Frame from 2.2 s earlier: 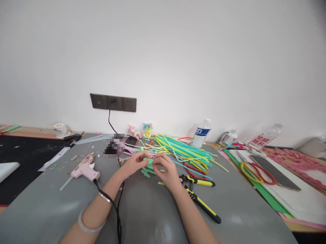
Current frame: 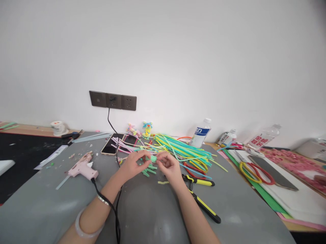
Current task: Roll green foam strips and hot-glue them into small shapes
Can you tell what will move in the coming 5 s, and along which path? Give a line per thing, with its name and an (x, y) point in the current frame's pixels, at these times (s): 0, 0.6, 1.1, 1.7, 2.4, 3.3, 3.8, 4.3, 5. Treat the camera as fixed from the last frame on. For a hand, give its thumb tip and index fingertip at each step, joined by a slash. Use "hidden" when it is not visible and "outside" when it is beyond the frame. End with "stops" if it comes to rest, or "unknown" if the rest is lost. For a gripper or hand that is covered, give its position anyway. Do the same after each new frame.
green rolled craft piece: (153, 159) (153, 159) (152, 161) (152, 161) (153, 157) (152, 158) (150, 157) (147, 153) (145, 153)
left hand: (149, 161)/(150, 162) (149, 161)/(150, 161) (150, 162)/(151, 162) (150, 164)/(151, 164) (151, 161)/(152, 152) (152, 161)/(154, 155) (150, 160)/(151, 155) (148, 155)/(148, 151) (148, 156)/(148, 153)
right hand: (157, 160)/(159, 161) (156, 161)/(156, 157) (155, 163)/(154, 162) (156, 165)/(155, 164) (157, 161)/(157, 156) (155, 161)/(153, 157) (158, 159)/(159, 148) (92, 181)/(98, 158) (84, 184)/(99, 160)

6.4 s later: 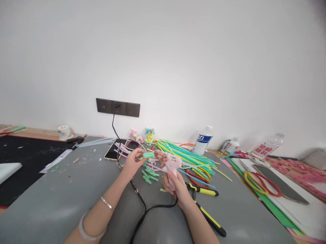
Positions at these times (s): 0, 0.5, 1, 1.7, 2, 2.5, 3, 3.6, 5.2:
right hand: (168, 170)/(162, 169) (163, 173)/(161, 178) (163, 171)/(160, 174) (166, 170)/(161, 172) (166, 169)/(162, 171) (164, 171)/(161, 175) stops

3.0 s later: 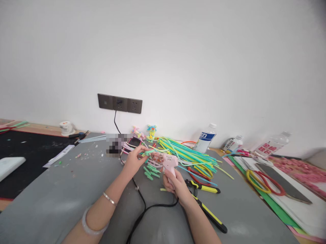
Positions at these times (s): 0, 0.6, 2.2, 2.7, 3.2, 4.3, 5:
green rolled craft piece: (147, 153) (148, 152) (151, 154) (154, 162) hidden (151, 155) (153, 156)
pink hot glue gun: (169, 163) (170, 162) hidden (86, 169) (89, 172) stops
short green strip: hidden hidden hidden hidden hidden (159, 163) (161, 156)
left hand: (150, 155)/(149, 153) (149, 155)/(147, 152) (150, 156)/(148, 153) (154, 164)/(152, 161) unknown

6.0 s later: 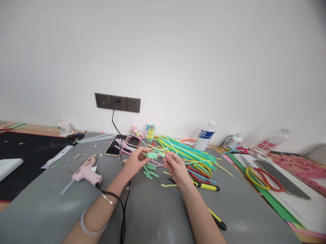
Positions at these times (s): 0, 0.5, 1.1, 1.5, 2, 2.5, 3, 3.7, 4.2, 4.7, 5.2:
left hand: (151, 158)/(149, 155) (151, 159)/(149, 155) (154, 162)/(153, 157) (154, 163)/(154, 158) (154, 163)/(154, 159) (155, 164)/(153, 159) (155, 164)/(153, 159) (154, 164)/(153, 159) (154, 161)/(153, 157) stops
right hand: (166, 155)/(166, 157) (164, 156)/(165, 154) (161, 157)/(162, 160) (160, 158)/(161, 161) (159, 159)/(160, 163) (159, 160)/(159, 163) (158, 161)/(159, 163) (158, 160)/(159, 163) (161, 158)/(158, 155) (159, 161)/(159, 156) (157, 162)/(159, 158)

